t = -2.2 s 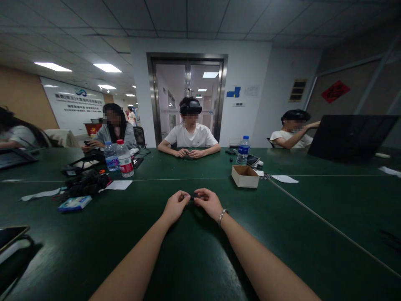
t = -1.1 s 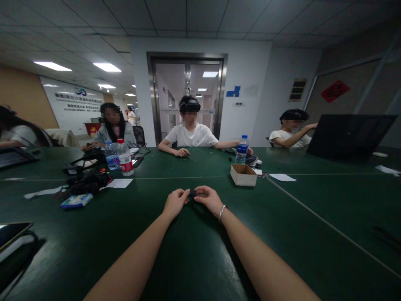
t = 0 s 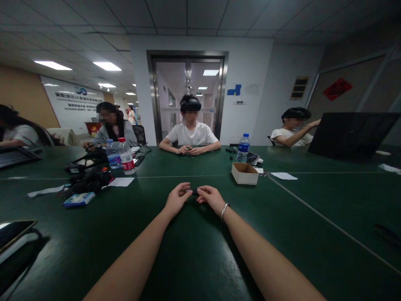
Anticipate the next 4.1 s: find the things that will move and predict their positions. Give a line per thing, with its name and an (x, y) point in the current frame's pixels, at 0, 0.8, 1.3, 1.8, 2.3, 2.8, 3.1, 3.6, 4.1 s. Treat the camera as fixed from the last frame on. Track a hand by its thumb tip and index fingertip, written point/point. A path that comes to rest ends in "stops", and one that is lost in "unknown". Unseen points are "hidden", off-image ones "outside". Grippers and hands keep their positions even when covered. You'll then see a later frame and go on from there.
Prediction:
left hand: (192, 191)/(189, 185) (190, 190)/(190, 190) (192, 193)/(191, 192) stops
right hand: (195, 190)/(197, 190) (195, 191)/(196, 191) (195, 191)/(196, 191) (196, 191)/(197, 191) (194, 193)/(195, 191) (202, 193)/(202, 189) (250, 194)/(249, 192) (317, 218)/(313, 214) (223, 201)/(221, 197)

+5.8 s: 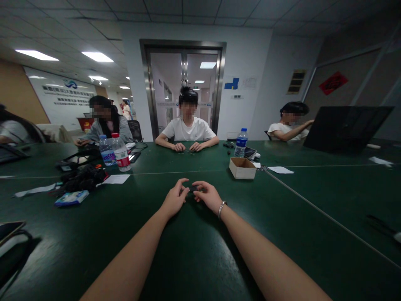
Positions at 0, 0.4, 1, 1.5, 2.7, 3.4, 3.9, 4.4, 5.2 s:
left hand: (188, 189)/(189, 181) (189, 189)/(189, 187) (188, 186)/(189, 192) (187, 184)/(189, 192) (191, 191)/(190, 187) (190, 186)/(189, 193) (189, 187)/(189, 188) (189, 184)/(189, 186) (192, 189)/(192, 189)
right hand: (193, 193)/(193, 185) (194, 192)/(193, 185) (193, 195)/(194, 186) (193, 191)/(194, 187) (193, 190)/(195, 186) (193, 193)/(194, 185) (193, 192)/(194, 186) (189, 196)/(193, 189) (188, 201)/(191, 187)

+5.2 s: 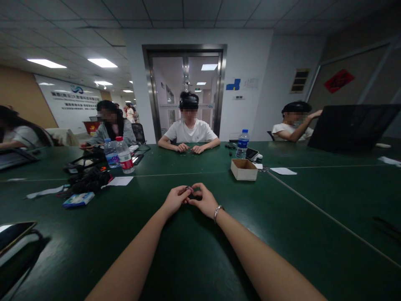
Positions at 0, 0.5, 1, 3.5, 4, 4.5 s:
small black binder clip: (191, 193) (191, 194) (191, 193) hidden (255, 221) (209, 194)

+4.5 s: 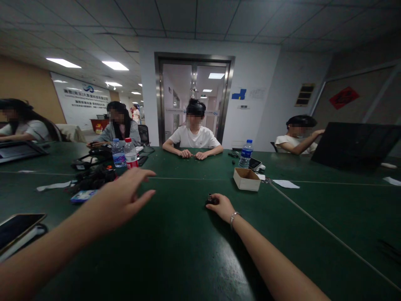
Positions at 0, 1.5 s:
small black binder clip: (212, 201) (198, 194)
right hand: (208, 207)/(209, 201) (199, 194)/(200, 189)

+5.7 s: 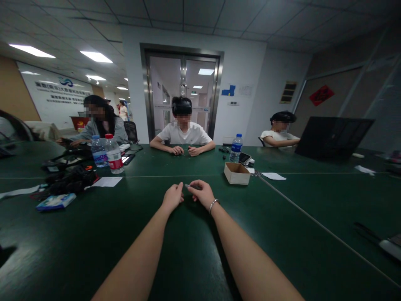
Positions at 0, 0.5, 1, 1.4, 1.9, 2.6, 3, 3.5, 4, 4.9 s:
left hand: (184, 178)/(185, 183) (186, 184)/(185, 187) (186, 183)/(185, 188) (185, 182)/(184, 190) (187, 186)/(186, 185) (185, 183)/(183, 190) (185, 183)/(183, 191) (182, 180)/(182, 188) (184, 183)/(184, 192) (188, 187)/(185, 189)

